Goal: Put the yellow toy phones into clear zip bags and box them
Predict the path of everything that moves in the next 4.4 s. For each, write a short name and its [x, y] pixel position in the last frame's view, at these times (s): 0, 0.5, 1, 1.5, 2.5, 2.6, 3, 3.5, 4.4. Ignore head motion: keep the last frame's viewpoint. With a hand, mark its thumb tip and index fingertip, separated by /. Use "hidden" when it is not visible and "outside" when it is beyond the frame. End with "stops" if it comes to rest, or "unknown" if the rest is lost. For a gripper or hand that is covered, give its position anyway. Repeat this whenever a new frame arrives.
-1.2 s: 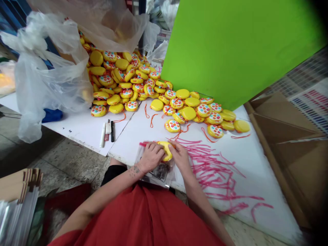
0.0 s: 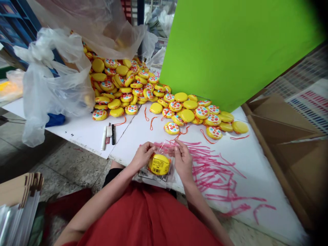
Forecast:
left hand: [155, 147]/[155, 149] [160, 151]/[165, 151] [153, 148]/[155, 147] [154, 150]/[153, 152] [154, 149]/[153, 151] [153, 149]/[153, 151] [154, 148]/[153, 151] [154, 148]/[153, 151] [150, 150]/[152, 153]
right hand: [176, 148]/[176, 140] [162, 146]/[157, 138] [213, 149]/[211, 147] [225, 146]/[239, 139] [227, 155]/[226, 154] [236, 159]/[235, 157] [237, 156]/[240, 157] [228, 148]/[227, 143] [179, 149]/[175, 147]

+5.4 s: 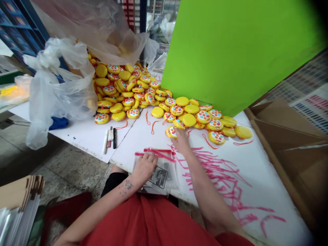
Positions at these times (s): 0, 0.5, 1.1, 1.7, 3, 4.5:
yellow toy phone: [173, 133] [160, 140] [180, 150] [163, 159] [162, 171] [162, 170]
clear zip bag: [156, 173] [157, 173] [157, 172] [158, 173] [161, 169] [163, 168]
left hand: [155, 166]/[157, 159] [159, 160]/[158, 157] [162, 161]/[162, 152] [161, 160]/[161, 159] [158, 154]/[160, 155] [153, 153]/[156, 154]
right hand: [171, 138]/[172, 129] [156, 146]/[160, 133] [181, 155]/[179, 144] [173, 149]/[171, 148] [169, 153]/[166, 144] [184, 148]/[183, 149]

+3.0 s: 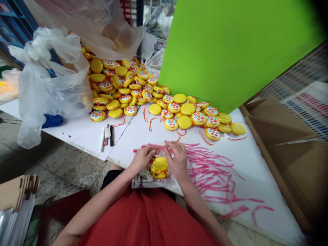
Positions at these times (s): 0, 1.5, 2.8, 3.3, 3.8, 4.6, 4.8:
yellow toy phone: [160, 167] [160, 166] [160, 166] [160, 166] [221, 137] hidden hidden
yellow toy phone: [171, 124] [171, 124] [171, 124] [171, 124] [171, 124] [166, 128] [166, 129]
clear zip bag: [159, 165] [160, 164] [160, 164] [160, 164] [221, 137] hidden hidden
left hand: [156, 151]/[158, 152] [151, 150]/[153, 150] [152, 151]/[155, 148] [148, 151]/[150, 155] [156, 155]/[155, 156] [160, 159]/[161, 159] [159, 159]/[162, 158]
right hand: [167, 149]/[164, 141] [181, 145]/[180, 146] [174, 153]/[174, 145] [177, 149]/[172, 150] [239, 149]/[235, 146] [161, 133]/[167, 127] [167, 134]/[167, 126]

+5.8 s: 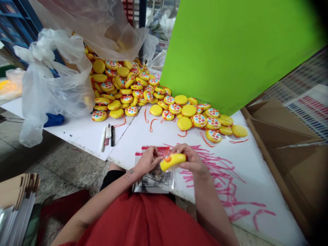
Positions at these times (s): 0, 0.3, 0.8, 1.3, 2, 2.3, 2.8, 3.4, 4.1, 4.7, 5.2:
yellow toy phone: [173, 161] [173, 149] [167, 148] [162, 160] [159, 169] stops
clear zip bag: [155, 173] [155, 173] [155, 174] [157, 172] [158, 167] stops
left hand: [162, 158]/[160, 151] [162, 160]/[165, 156] [164, 161]/[164, 160] [163, 158]/[162, 158] [155, 151]/[151, 143] [154, 153]/[153, 155] [152, 153]/[151, 155] [153, 151]/[152, 155] [152, 153]/[155, 151] stops
right hand: [180, 165]/[178, 154] [178, 151]/[180, 144] [170, 147]/[171, 141] [175, 150]/[173, 150] [172, 150]/[172, 143] [172, 147]/[169, 144] [171, 142]/[171, 142] [180, 146]/[176, 142] [172, 143]/[168, 141] [199, 142]/[202, 137] [169, 152]/[168, 153]

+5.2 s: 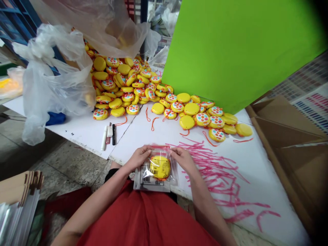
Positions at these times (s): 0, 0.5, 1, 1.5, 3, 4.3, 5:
yellow toy phone: [160, 167] [161, 165] [161, 165] outside hidden hidden hidden
yellow toy phone: [187, 122] [187, 122] [187, 122] [187, 122] [174, 126] [179, 143] [166, 155]
clear zip bag: [160, 166] [161, 165] [161, 165] [325, 146] hidden hidden hidden
clear zip bag: hidden hidden hidden [157, 169] [163, 163] [164, 164] [164, 166]
left hand: [153, 151]/[154, 151] [152, 152]/[155, 151] [151, 150]/[146, 157] [160, 167]/[163, 159] [163, 155]/[160, 151] [165, 156]/[166, 150] [165, 155]/[165, 154]
right hand: [170, 151]/[170, 152] [176, 154]/[175, 153] [174, 153]/[174, 156] [229, 151]/[227, 144] [169, 132]/[169, 127] [182, 149]/[184, 138] [177, 141]/[172, 139]

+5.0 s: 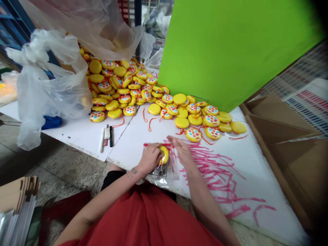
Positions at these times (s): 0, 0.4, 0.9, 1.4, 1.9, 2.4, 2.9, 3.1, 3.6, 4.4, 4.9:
yellow toy phone: [162, 154] [163, 154] [163, 154] [162, 154] [163, 154] [159, 172] [160, 172] [161, 174] [162, 176] [163, 167] [163, 166]
left hand: [162, 155]/[162, 154] [163, 155]/[162, 154] [162, 154]/[162, 154] [163, 154]/[162, 154] [163, 154]/[162, 154] [159, 151]/[157, 145] [156, 151]/[156, 154] [158, 153]/[160, 154] [160, 160]/[165, 155] [155, 151]/[155, 151] [155, 152]/[155, 152]
right hand: [174, 141]/[169, 138] [209, 143]/[208, 142] [190, 158]/[189, 158] [226, 152]/[222, 143] [171, 151]/[168, 145] [173, 149]/[172, 142] [167, 151]/[165, 143] [160, 153]/[155, 145] [158, 153]/[153, 144] [216, 148]/[219, 145] [192, 154]/[196, 150]

